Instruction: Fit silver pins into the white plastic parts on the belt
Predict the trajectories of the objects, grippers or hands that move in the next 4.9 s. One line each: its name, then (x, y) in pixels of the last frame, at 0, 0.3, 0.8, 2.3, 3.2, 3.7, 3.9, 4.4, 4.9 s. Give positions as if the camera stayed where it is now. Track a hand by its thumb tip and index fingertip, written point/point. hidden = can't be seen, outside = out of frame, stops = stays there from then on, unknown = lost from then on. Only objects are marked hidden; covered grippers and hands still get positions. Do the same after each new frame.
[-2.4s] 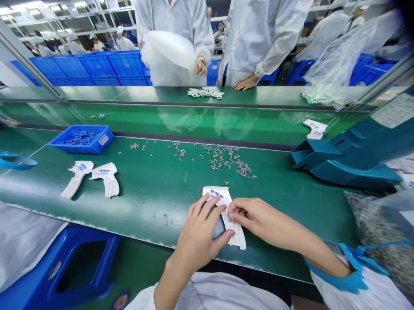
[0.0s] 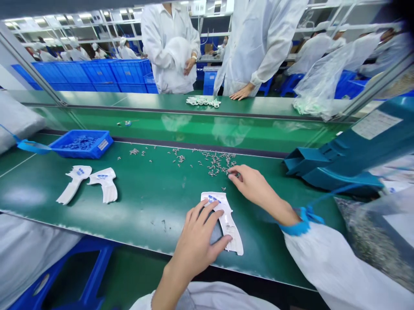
white plastic part with blue print: (226, 220) (222, 221) (213, 221) (219, 225) (223, 185) (275, 127) stops
white plastic part with blue print: (107, 183) (107, 183) (107, 183) (107, 183) (107, 183) (106, 183) (115, 185) (169, 200) (215, 210)
small silver pin: hidden (225, 170) (226, 220) (229, 224) hidden hidden hidden hidden hidden
left hand: (228, 238)/(226, 215) (228, 240)/(226, 216) (227, 233)/(225, 219) (226, 236)/(225, 216) (203, 220)/(205, 201) (124, 191)/(124, 188) (129, 193)/(130, 190) (180, 223)/(187, 218) (224, 240)/(235, 237)
right hand: (230, 177)/(227, 177) (230, 173)/(226, 173) (227, 221)/(224, 218) (230, 223)/(231, 218) (230, 188)/(227, 190) (246, 173)/(239, 167) (252, 184)/(246, 180) (257, 187)/(254, 187) (257, 184)/(250, 178)

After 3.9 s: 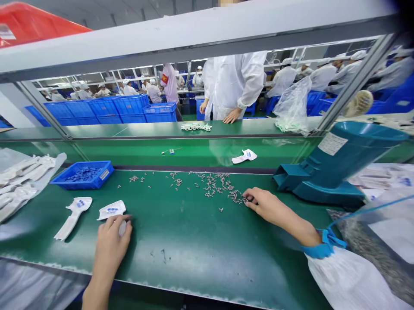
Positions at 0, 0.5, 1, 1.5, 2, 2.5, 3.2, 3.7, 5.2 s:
white plastic part with blue print: (116, 214) (168, 226) (213, 233) (216, 246) (219, 252) (219, 252) (219, 252) (219, 252) (217, 245)
small silver pins: hidden hidden hidden (220, 210) (219, 210) (219, 208) (219, 207) (221, 205) (253, 208)
left hand: (129, 221)/(131, 218) (180, 250)/(187, 244) (226, 267)/(235, 262) (208, 231)/(213, 227) (217, 211)/(219, 212) (217, 211)/(218, 209) (217, 210)/(221, 210) (217, 203)/(222, 214) (208, 229)/(212, 231)
right hand: (248, 203)/(243, 199) (253, 205)/(251, 206) (252, 202)/(246, 196) (222, 209)/(222, 213) (219, 209)/(220, 213) (221, 208)/(221, 214) (223, 209)/(223, 214) (227, 208)/(220, 212) (258, 207)/(256, 211)

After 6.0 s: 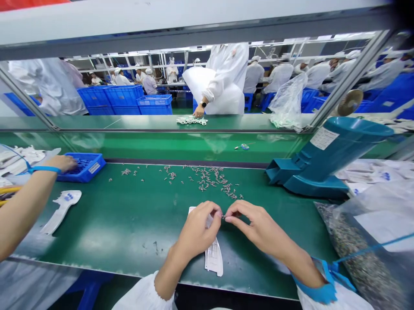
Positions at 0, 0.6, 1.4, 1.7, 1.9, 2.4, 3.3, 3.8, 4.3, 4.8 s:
white plastic part with blue print: (212, 247) (212, 247) (212, 247) (212, 247) (208, 237) (205, 237) (206, 240) (208, 240) stops
small silver pins: (223, 217) (227, 224) (219, 223) (221, 214) (225, 229) (212, 244) hidden hidden hidden hidden
left hand: (219, 213)/(222, 220) (223, 226)/(228, 224) (217, 213)/(216, 232) (207, 207)/(206, 224) (190, 205)/(191, 214) (209, 252)/(204, 225) (216, 263)/(209, 232) (216, 264)/(209, 232) (196, 236)/(197, 221) (187, 209)/(190, 210)
right hand: (227, 216)/(227, 221) (226, 226)/(231, 230) (226, 223)/(223, 229) (227, 216)/(225, 222) (226, 228)/(228, 235) (217, 243)/(217, 251) (215, 242)/(216, 247) (215, 240)/(212, 238) (218, 231)/(220, 231) (215, 217)/(215, 223)

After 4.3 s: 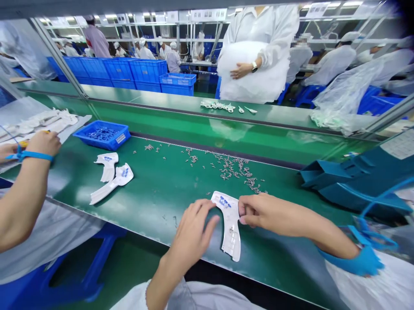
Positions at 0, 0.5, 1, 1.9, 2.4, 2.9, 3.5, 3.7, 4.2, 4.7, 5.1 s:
white plastic part with blue print: (230, 222) (230, 222) (230, 222) (234, 221) (234, 220) (236, 216) (314, 140) stops
white plastic part with blue print: (114, 183) (114, 183) (114, 183) (114, 183) (114, 183) (114, 183) (119, 179) (126, 186) (189, 201) (223, 209) (221, 207)
small silver pin: hidden (242, 207) (239, 211) (236, 229) (236, 226) hidden hidden hidden hidden hidden hidden
small silver pin: hidden hidden hidden hidden hidden hidden hidden hidden (256, 186) (224, 220) (220, 212)
left hand: (217, 219)/(218, 206) (209, 192)/(211, 194) (235, 214)/(241, 212) (233, 239)/(236, 226) (232, 238)/(233, 226) (230, 235)/(233, 222) (121, 183)/(119, 178) (130, 189)/(127, 184) (190, 210)/(190, 201) (226, 226)/(229, 226) (222, 228)/(222, 215)
right hand: (241, 219)/(242, 220) (242, 206)/(239, 211) (243, 212)/(235, 215) (241, 229)/(239, 234) (235, 225)/(237, 218) (229, 224)/(229, 225) (262, 164)/(258, 161) (263, 181)/(260, 180) (259, 186)/(256, 188) (224, 218)/(230, 224) (220, 213)/(222, 221)

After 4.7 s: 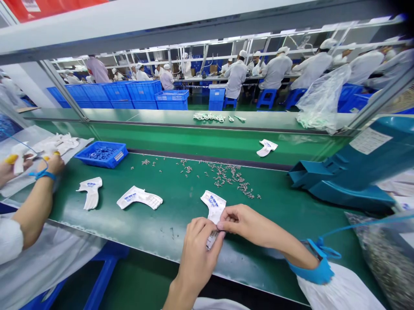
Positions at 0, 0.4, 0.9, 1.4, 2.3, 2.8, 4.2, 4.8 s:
left hand: (220, 233)/(222, 233) (217, 235)/(216, 222) (218, 240)/(215, 216) (218, 240)/(216, 218) (212, 233)/(214, 225) (212, 234)/(215, 224) (208, 231)/(213, 230) (215, 235)/(217, 220)
right hand: (217, 225)/(223, 231) (213, 221)/(216, 228) (214, 220)/(216, 228) (215, 223)/(215, 222) (267, 205)/(263, 200) (262, 194)/(254, 190) (214, 223)/(215, 237) (218, 222)/(220, 230)

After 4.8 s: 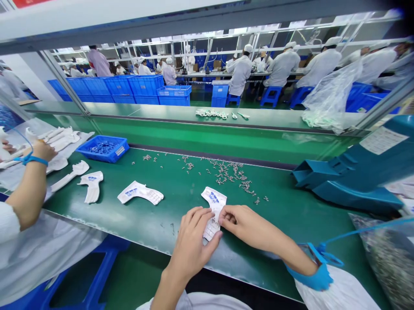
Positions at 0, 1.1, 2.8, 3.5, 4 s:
white plastic part with blue print: (214, 212) (212, 210) (274, 131) stops
white plastic part with blue print: (140, 191) (140, 191) (136, 190) (229, 221) (233, 220)
left hand: (216, 232)/(218, 217) (219, 235)/(219, 218) (166, 201)/(161, 189) (233, 211)/(238, 196) (247, 182)/(250, 178)
right hand: (219, 219)/(221, 227) (222, 219)/(219, 217) (255, 151)/(253, 150) (253, 186)/(252, 192) (248, 180)/(245, 183)

